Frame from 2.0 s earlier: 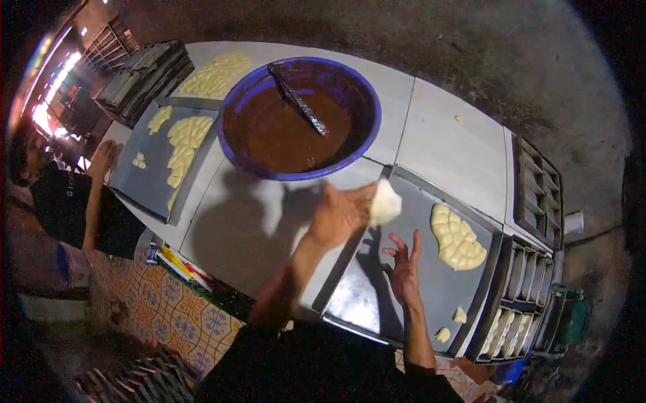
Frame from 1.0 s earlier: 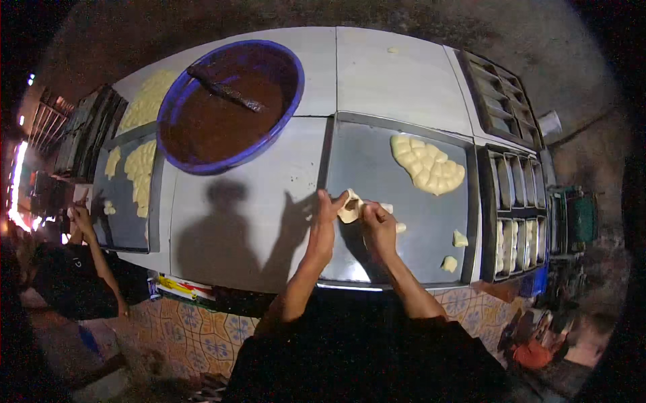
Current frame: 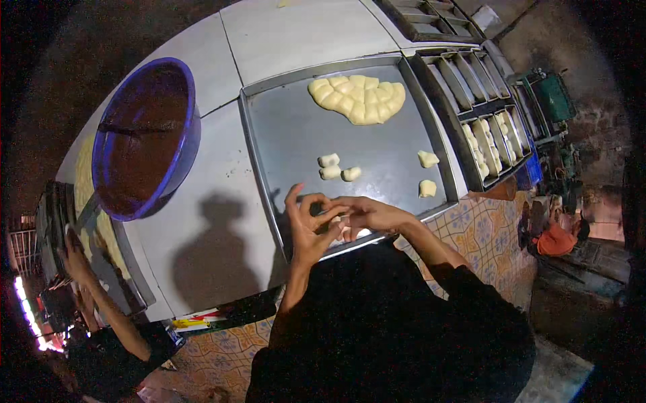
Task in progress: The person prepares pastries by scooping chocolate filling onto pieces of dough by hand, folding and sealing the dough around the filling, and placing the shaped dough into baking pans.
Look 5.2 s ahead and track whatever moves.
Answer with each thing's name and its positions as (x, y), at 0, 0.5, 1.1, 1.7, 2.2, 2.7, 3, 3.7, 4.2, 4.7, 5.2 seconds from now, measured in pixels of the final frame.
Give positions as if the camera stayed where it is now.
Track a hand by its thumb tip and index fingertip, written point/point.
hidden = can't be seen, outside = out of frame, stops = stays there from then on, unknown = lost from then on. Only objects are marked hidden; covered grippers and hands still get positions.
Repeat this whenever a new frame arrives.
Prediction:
pale dough piece: (341, 224) (343, 161) (312, 164) (511, 120) hidden hidden hidden hidden hidden hidden hidden
bunch of three filled dough balls: (336, 169) (336, 169) (314, 170) (511, 120) (511, 119) hidden hidden hidden hidden hidden hidden
pale dough piece: (427, 188) (427, 188) (427, 188) (427, 188) (427, 188) (401, 189) (328, 197) (177, 122) (175, 153) (289, 175) (321, 205)
left hand: (338, 218)/(303, 184) (281, 217)/(264, 203) (266, 208)/(259, 197) (256, 207)/(242, 196) (337, 202)/(332, 189) (357, 214)/(353, 201) (331, 204)/(319, 194) (160, 112)/(174, 122) (157, 116)/(183, 142) (276, 176)/(282, 163) (320, 197)/(321, 196)
right hand: (341, 217)/(326, 202) (348, 178)/(341, 152) (319, 177)/(314, 157) (510, 115)/(507, 114) (504, 133)/(506, 122) (407, 197)/(394, 184) (330, 199)/(320, 185) (295, 174)/(290, 118) (289, 177)/(292, 130) (301, 187)/(295, 170) (329, 201)/(323, 196)

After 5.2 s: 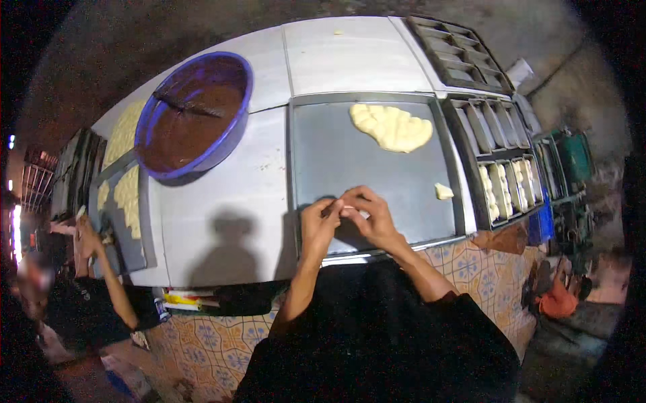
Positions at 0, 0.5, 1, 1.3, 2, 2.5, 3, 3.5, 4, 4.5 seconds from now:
pale dough piece: (341, 206) (365, 190) (368, 179) stops
pale dough piece: (443, 191) (443, 191) (442, 185) (415, 188) (323, 186) (231, 134) (297, 169) (342, 194) (357, 231) (367, 186)
left hand: (340, 202)/(342, 202) (328, 206)/(319, 190) (329, 207)/(332, 202) (333, 209)/(338, 203) (289, 187)/(321, 175) (229, 97)/(241, 124) (256, 155)/(295, 155) (337, 197)/(338, 194) (352, 220)/(329, 184) (320, 205)/(316, 191)
right hand: (348, 204)/(344, 200) (363, 203)/(365, 174) (435, 189)/(438, 177) (415, 196)/(416, 186) (318, 202)/(315, 167) (322, 178)/(325, 149) (317, 172)/(308, 170) (344, 189)/(339, 185) (357, 222)/(345, 211) (386, 175)/(376, 166)

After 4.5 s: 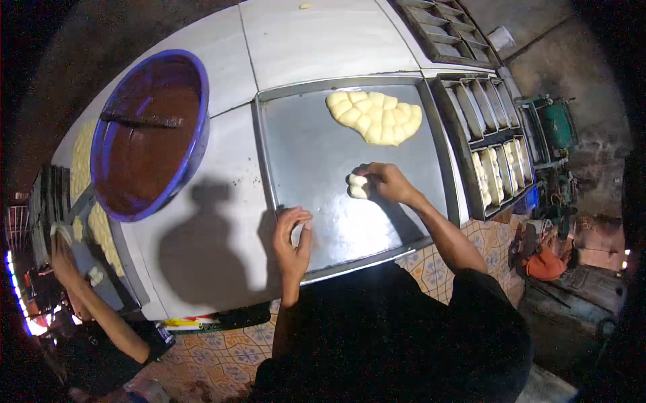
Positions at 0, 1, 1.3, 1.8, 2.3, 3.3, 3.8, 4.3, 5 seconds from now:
pale dough piece: hidden (371, 195) (340, 213) (160, 149) (222, 149) (347, 232) (382, 194) stops
pale dough piece: hidden hidden hidden hidden hidden hidden (415, 125) (422, 122) (349, 230)
left hand: (309, 221)/(303, 207) (356, 204)/(353, 186) (319, 211)/(323, 204) (156, 114)/(177, 133) (172, 127)/(231, 128) (344, 224)/(340, 218) (313, 216)/(309, 207) (313, 206)/(310, 197) (335, 210)/(325, 183)
right hand: (376, 173)/(364, 163) (370, 200)/(366, 181) (327, 219)/(311, 196) (313, 214)/(290, 161) (304, 170)/(292, 150) (349, 215)/(350, 188) (388, 183)/(396, 157) (435, 112)/(438, 114) (350, 221)/(343, 201)

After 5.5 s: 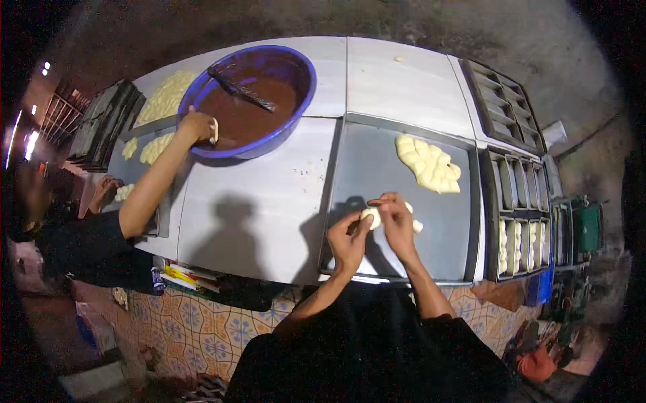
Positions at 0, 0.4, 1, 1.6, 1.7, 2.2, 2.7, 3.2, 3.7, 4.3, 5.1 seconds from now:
pale dough piece: (408, 208) (408, 208) (408, 208) (408, 208) (408, 208) (408, 208) (408, 208) (408, 208) (408, 208) (483, 192) (538, 245)
pale dough piece: (396, 216) (396, 216) (396, 216) (396, 216) (396, 216) (396, 216) (396, 216) (396, 216) (396, 216) (478, 197) (534, 246)
pale dough piece: (417, 227) (417, 227) (417, 227) (417, 227) (417, 227) (417, 227) (417, 227) (417, 227) (404, 222) (476, 204) (533, 252)
pale dough piece: (370, 218) (360, 162) (289, 112) (338, 174) (358, 199) (379, 228) (388, 244) (409, 233) (410, 211) (487, 195) (540, 248)
left hand: (367, 217)/(364, 212) (289, 161)/(351, 153) (272, 80)/(295, 102) (310, 146)/(339, 162) (320, 170)/(351, 181) (373, 233)/(373, 219) (378, 239)/(377, 238) (373, 242)/(375, 218) (325, 223)/(321, 218) (314, 217)/(311, 214) (311, 223)/(304, 215)
right hand: (374, 207)/(369, 198) (391, 215)/(375, 173) (387, 192)/(378, 169) (371, 197)/(360, 191) (371, 203)/(359, 199) (385, 226)/(383, 218) (384, 235)/(384, 224) (406, 238)/(402, 220) (407, 221)/(415, 201) (493, 188)/(478, 185) (532, 243)/(534, 241)

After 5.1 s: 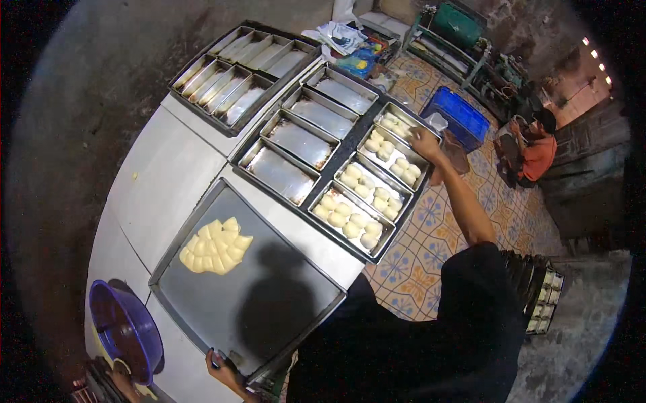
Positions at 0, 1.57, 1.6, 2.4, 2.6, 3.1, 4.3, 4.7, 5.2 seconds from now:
pale dough piece: hidden (208, 375) (206, 378) (126, 338) (146, 329) (179, 353) (232, 328) stops
pale dough piece: hidden hidden hidden hidden hidden hidden (233, 252) (251, 236) (212, 345)
left hand: (217, 354)/(212, 351) (214, 358)/(208, 342) (216, 360)/(209, 346) (120, 313)/(130, 309) (125, 307)/(147, 311) (172, 349)/(183, 331) (223, 350)/(214, 345) (233, 345)/(227, 339) (235, 340)/(220, 325)
right hand: (405, 136)/(408, 127) (219, 356)/(210, 351) (218, 357)/(210, 353) (202, 356)/(186, 318) (200, 347)/(187, 314) (198, 336)/(193, 328) (249, 309)/(227, 288) (250, 226)/(256, 218) (250, 332)/(216, 324)

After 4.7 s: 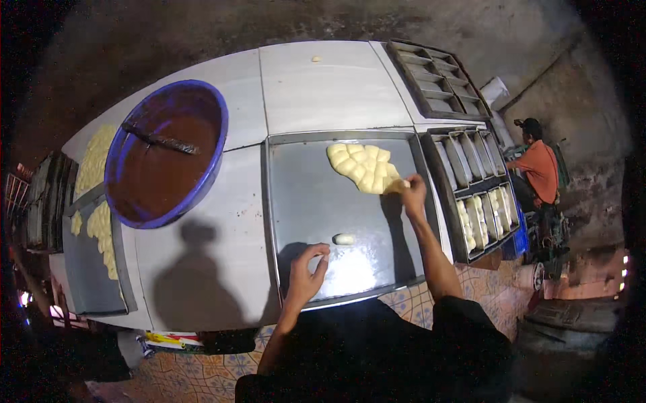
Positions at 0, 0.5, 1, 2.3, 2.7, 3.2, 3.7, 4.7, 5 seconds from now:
pale dough piece: (402, 184) (385, 228) (322, 254) (271, 195) (298, 235) (332, 276) (349, 221) (346, 230) (346, 230)
pale dough piece: hidden hidden hidden hidden hidden hidden hidden (431, 189) (333, 261)
left hand: (321, 256)/(322, 246) (351, 250)/(344, 226) (323, 248)/(317, 238) (221, 166)/(272, 179) (307, 245)/(299, 227) (329, 263)/(324, 261) (301, 266)/(299, 253) (302, 250)/(312, 243) (330, 254)/(320, 222)
right hand: (398, 179)/(405, 177) (393, 247)/(393, 215) (327, 241)/(323, 230) (314, 209)/(302, 204) (315, 245)/(310, 229) (330, 260)/(327, 249) (353, 230)/(344, 218) (425, 198)/(430, 184) (357, 261)/(354, 236)

